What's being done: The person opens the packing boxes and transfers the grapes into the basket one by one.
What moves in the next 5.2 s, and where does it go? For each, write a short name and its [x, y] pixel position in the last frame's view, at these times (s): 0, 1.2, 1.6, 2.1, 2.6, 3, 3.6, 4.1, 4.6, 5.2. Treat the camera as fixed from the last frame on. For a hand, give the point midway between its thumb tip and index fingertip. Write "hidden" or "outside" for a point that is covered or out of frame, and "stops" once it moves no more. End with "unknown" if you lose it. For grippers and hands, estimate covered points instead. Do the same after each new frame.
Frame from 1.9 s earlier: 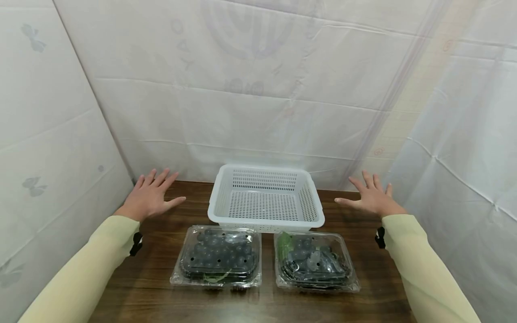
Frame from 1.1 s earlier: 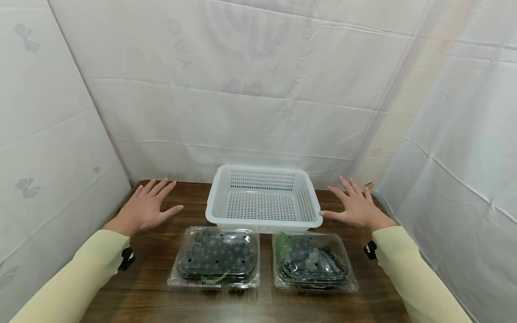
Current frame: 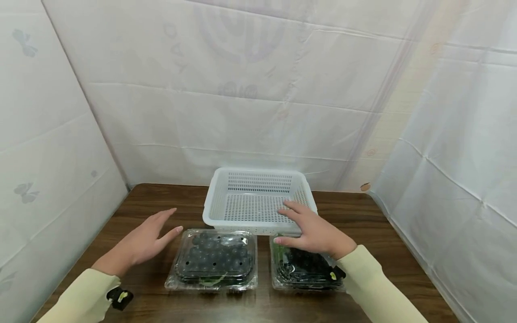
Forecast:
left hand: [171, 219] [170, 239] [173, 244] [171, 251] [171, 254] [170, 256] [172, 257] stops
right hand: [270, 226] [215, 258] [204, 268] [196, 271] [195, 271] [193, 272] [183, 275] [179, 278] [175, 273] [172, 273]

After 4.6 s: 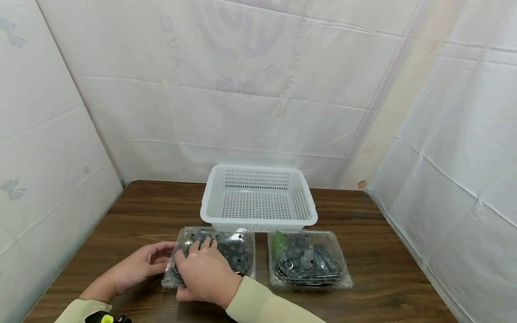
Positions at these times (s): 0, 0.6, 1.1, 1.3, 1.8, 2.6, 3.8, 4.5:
right hand: [172, 271] [169, 271] [169, 276] [171, 279] [170, 273] [182, 271] [230, 270] [228, 268]

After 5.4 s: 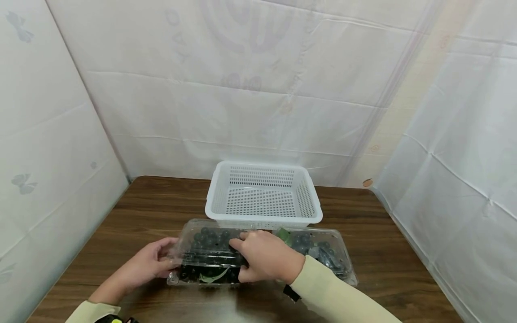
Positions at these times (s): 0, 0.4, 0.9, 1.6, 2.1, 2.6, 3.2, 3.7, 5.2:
clear plastic clamshell box: [215, 255] [209, 255] [196, 254] [183, 247] [176, 243] [166, 240] [163, 239] [164, 238] [158, 256]
bunch of dark grapes with green leaf: [214, 258] [208, 260] [195, 260] [178, 251] [171, 248] [160, 241] [157, 242] [158, 241] [148, 260]
left hand: [173, 252] [165, 249] [156, 239] [153, 221] [154, 213] [160, 207] [142, 200] [123, 234] [116, 246]
right hand: [235, 259] [226, 251] [215, 241] [206, 223] [206, 216] [206, 215] [204, 211] [200, 195] [206, 230]

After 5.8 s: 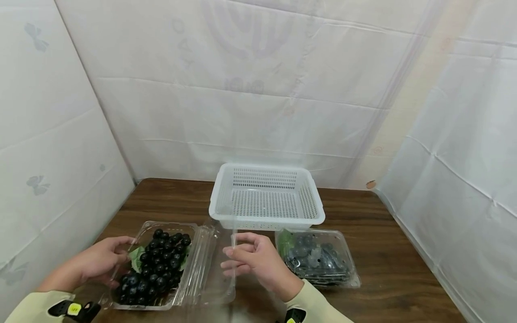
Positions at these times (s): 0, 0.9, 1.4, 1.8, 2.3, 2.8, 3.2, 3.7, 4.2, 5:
clear plastic clamshell box: [165, 266] [168, 270] [170, 268] [172, 265] [171, 266] [171, 267] [171, 266] [172, 266] [171, 266] [176, 266]
bunch of dark grapes with green leaf: [155, 268] [158, 271] [160, 269] [163, 265] [163, 265] [163, 266] [163, 266] [163, 266] [163, 266] [168, 266]
left hand: [126, 252] [129, 253] [131, 251] [133, 248] [134, 247] [134, 248] [135, 248] [134, 249] [135, 249] [140, 250]
right hand: [222, 245] [240, 261] [244, 268] [247, 266] [251, 278] [251, 271] [232, 266] [198, 255] [191, 267] [197, 254]

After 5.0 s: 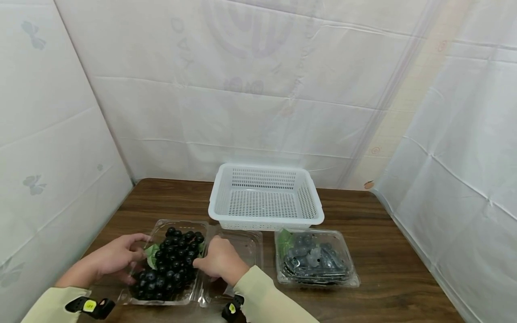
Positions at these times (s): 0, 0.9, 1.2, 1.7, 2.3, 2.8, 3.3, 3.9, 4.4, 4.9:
clear plastic clamshell box: [177, 265] [190, 266] stops
bunch of dark grapes with green leaf: [169, 265] [182, 265] [183, 265] [182, 265] [182, 265] [181, 265] [179, 264] [177, 262] stops
left hand: [141, 248] [156, 250] [156, 250] [155, 249] [155, 250] [155, 250] [153, 251] stops
right hand: [198, 252] [211, 251] [212, 251] [202, 251] [194, 255] [186, 258] [185, 245] [185, 245] [180, 245] [178, 245]

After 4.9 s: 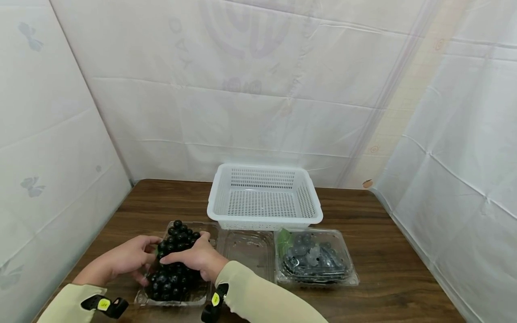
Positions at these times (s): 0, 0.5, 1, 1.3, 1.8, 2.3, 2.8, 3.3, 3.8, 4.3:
bunch of dark grapes with green leaf: [175, 261] [175, 261] [175, 260] [175, 261] [175, 260] [178, 259] [178, 260] [177, 257] [180, 251] [186, 241]
right hand: [178, 245] [175, 248] [173, 248] [174, 247] [175, 244] [178, 241] [178, 238] [176, 235] [177, 229] [182, 220]

